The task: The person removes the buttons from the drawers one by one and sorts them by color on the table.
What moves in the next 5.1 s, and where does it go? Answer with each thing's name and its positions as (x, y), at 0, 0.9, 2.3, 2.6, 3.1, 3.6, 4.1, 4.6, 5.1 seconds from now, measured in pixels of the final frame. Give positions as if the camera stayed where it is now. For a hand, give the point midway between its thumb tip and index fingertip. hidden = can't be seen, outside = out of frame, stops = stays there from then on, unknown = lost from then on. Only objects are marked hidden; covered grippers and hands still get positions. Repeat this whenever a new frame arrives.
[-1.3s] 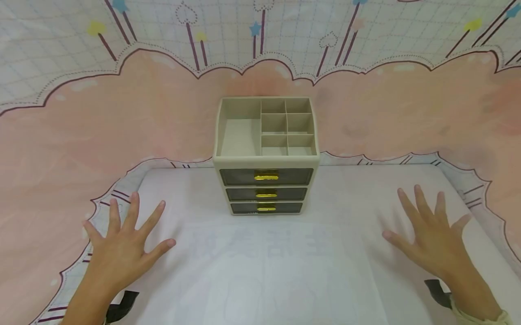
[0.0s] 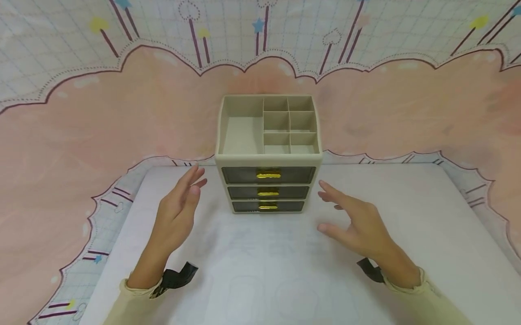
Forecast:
translucent gray drawer with gold handle: (269, 175) (269, 175) (267, 176) (269, 183) (270, 190) (271, 196) (272, 202) stops
left hand: (195, 176) (219, 147) stops
right hand: (315, 205) (264, 184) (256, 179) (258, 189) (260, 202) (261, 215) (262, 226) (263, 233) (263, 241)

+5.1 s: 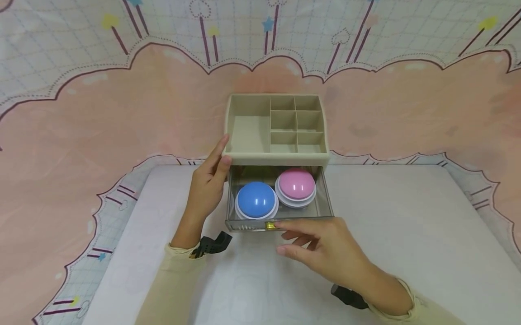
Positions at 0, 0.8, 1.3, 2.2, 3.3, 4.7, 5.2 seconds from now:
blue button with white base: (256, 200) (256, 200) (254, 201) (254, 200) (304, 179) (345, 183) (337, 195)
right hand: (271, 239) (244, 197) (239, 200) (240, 201) (295, 180) (335, 180) (327, 194)

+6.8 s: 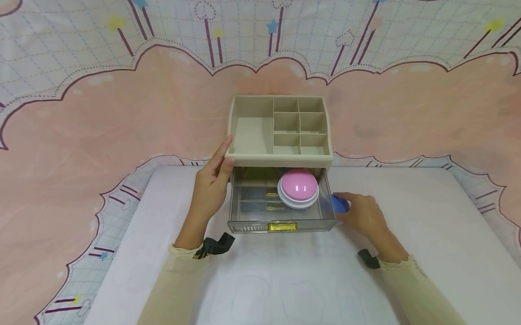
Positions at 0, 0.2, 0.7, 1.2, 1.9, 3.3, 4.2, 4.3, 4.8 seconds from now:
pink button with white base: (299, 188) (299, 188) (299, 188) (299, 188) (298, 188) (299, 191) (341, 182) (351, 180) (368, 192)
right hand: (330, 204) (330, 202) (332, 186) (326, 178) (292, 187) (286, 191) (333, 179) (342, 177) (359, 190)

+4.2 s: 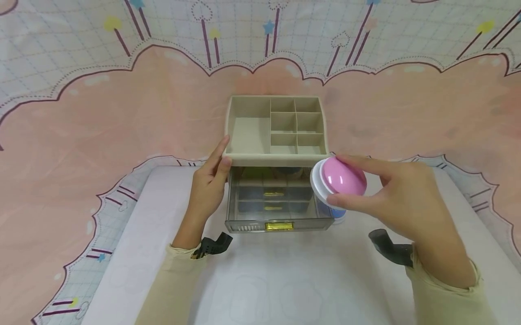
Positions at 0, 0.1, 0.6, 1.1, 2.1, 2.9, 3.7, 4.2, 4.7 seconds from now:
pink button with white base: (338, 181) (347, 179) (364, 191) (351, 212) (342, 238) (340, 239) (340, 241) (339, 241) (337, 245)
right hand: (329, 179) (338, 176) (355, 189) (342, 210) (333, 237) (331, 239) (331, 240) (331, 239) (329, 222)

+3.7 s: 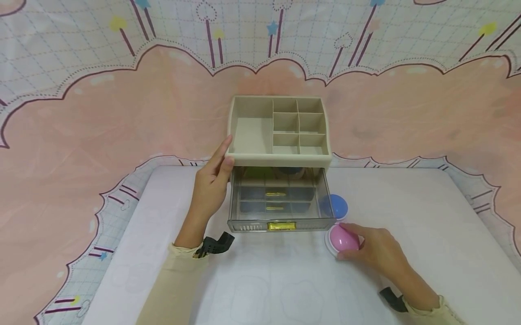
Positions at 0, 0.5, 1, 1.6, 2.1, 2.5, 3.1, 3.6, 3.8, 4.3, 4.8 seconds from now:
translucent gray drawer with gold handle: (281, 203) (281, 203) (281, 203) (279, 203) (277, 197) (277, 187) (277, 185) (277, 185) (278, 185) (278, 184) (277, 179)
right hand: (332, 240) (333, 239) (331, 222) (317, 214) (311, 202) (309, 184) (309, 179) (282, 199) (271, 199) (268, 193) (267, 181)

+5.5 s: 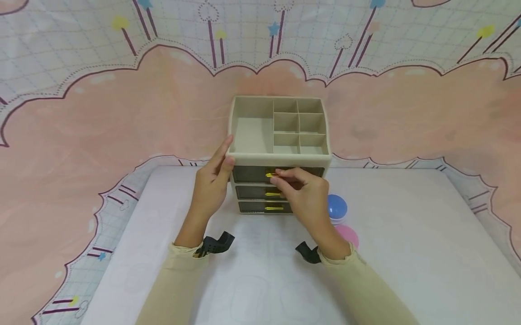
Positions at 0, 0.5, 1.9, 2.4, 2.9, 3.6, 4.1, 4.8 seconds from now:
translucent gray drawer with gold handle: (274, 194) (275, 194) (276, 211) stops
right hand: (267, 176) (272, 198) (270, 229) (270, 235) (258, 205) (245, 205) (245, 207) (246, 214)

